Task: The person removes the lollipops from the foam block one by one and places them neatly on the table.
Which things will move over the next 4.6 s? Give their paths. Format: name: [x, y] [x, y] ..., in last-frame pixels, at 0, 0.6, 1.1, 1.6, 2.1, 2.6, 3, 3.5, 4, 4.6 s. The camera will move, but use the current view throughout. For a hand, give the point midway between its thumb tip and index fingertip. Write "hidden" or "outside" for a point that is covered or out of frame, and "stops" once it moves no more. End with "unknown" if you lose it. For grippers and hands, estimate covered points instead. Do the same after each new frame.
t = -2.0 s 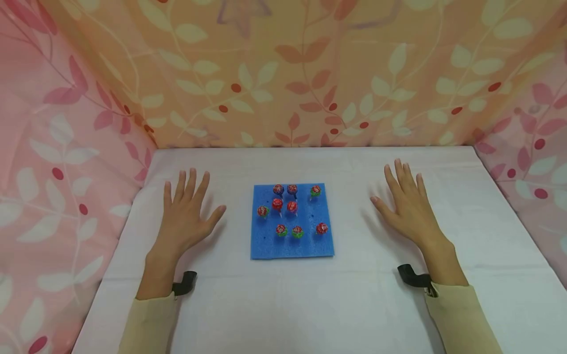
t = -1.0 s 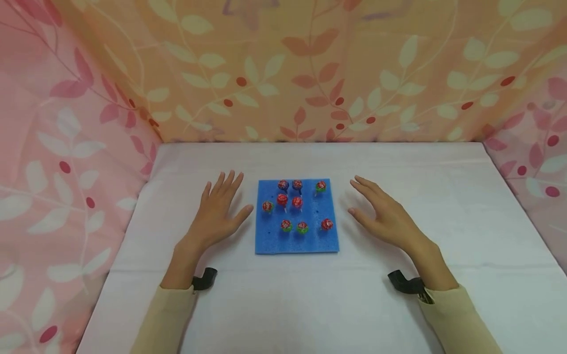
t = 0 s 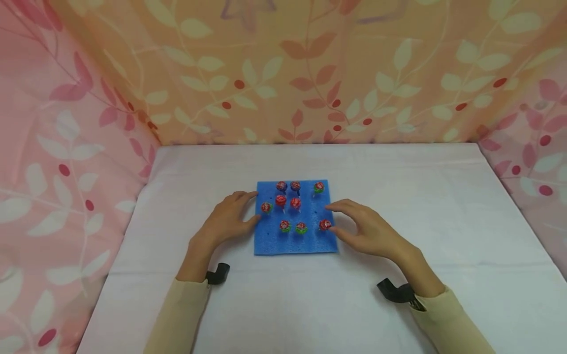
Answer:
dark red lollipop: [324, 225] [324, 225] [324, 224] [319, 222] [320, 218] [323, 208] [333, 201] [346, 191] [350, 189] [354, 186]
right hand: [329, 222] [324, 228] [320, 228] [318, 227] [318, 222] [320, 213] [332, 206] [345, 195] [350, 192] [353, 189]

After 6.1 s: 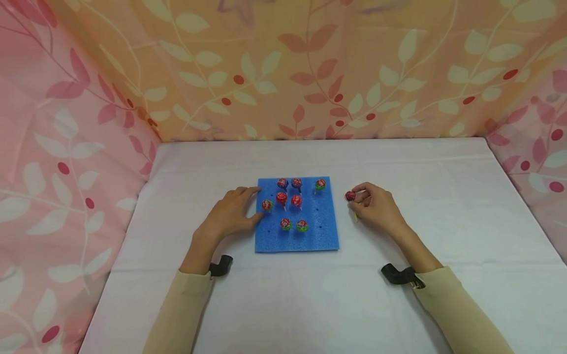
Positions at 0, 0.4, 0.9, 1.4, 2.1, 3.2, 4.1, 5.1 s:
green and red lollipop: [321, 184] [321, 184] [321, 184] [321, 184] [321, 184] [316, 184] [319, 180] [340, 180]
right hand: [352, 199] [352, 198] [352, 190] [340, 184] [321, 186] [314, 187] [316, 182] [337, 183]

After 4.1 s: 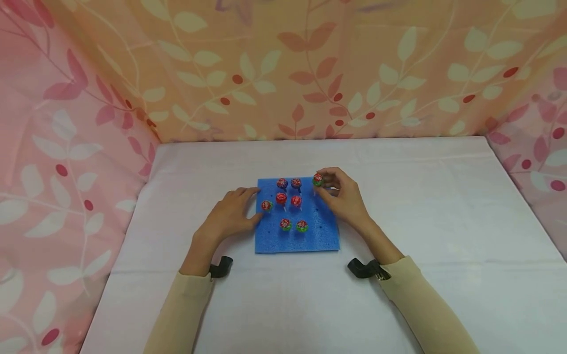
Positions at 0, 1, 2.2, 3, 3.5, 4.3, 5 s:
green and red lollipop: [319, 180] [340, 180] [359, 188] [364, 191] [363, 191] [361, 194] [359, 194]
right hand: [316, 182] [337, 183] [358, 191] [364, 195] [364, 195] [364, 197] [365, 191]

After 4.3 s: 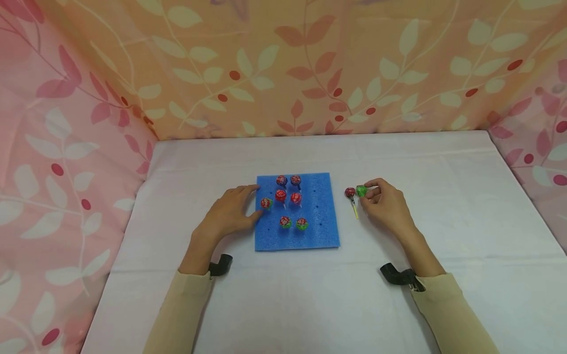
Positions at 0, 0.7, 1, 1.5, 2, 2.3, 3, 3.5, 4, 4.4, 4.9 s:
green and red lollipop: [302, 224] [302, 224] [302, 224] [302, 224] [302, 224] [302, 224] [301, 224] [301, 222] [300, 221] [302, 217] [308, 209]
right hand: [364, 194] [366, 188] [363, 187] [338, 192] [312, 217] [303, 226] [301, 226] [300, 224] [299, 224] [301, 220] [307, 214]

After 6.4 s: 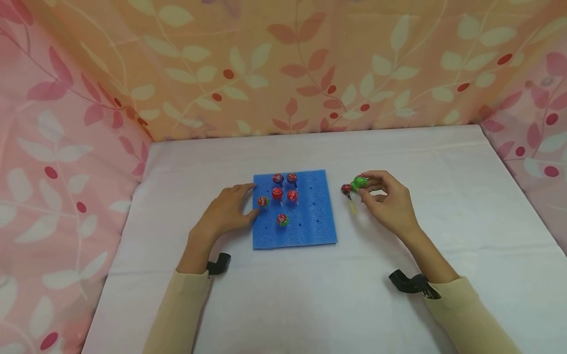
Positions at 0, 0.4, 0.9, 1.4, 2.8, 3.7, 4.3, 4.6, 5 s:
right hand: [360, 184] [366, 183] [370, 187] [371, 188] [376, 183] [321, 202] [284, 222] stops

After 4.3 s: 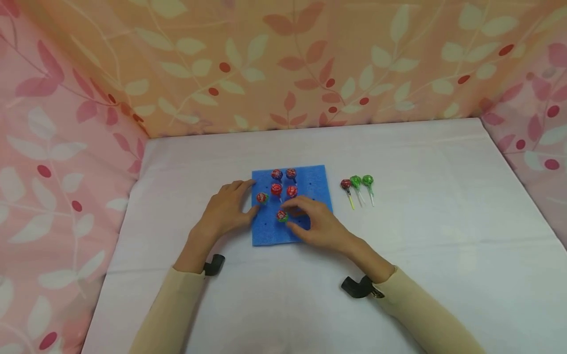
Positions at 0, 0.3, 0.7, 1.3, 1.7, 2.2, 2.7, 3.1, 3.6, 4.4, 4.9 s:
green and red lollipop: [282, 215] [282, 216] [281, 215] [284, 211] [295, 205] [309, 200] [319, 196] [328, 194] [341, 188] [373, 178] [382, 176]
right hand: [283, 218] [280, 218] [278, 217] [282, 214] [293, 208] [308, 202] [318, 200] [326, 197] [340, 192] [372, 180] [383, 178]

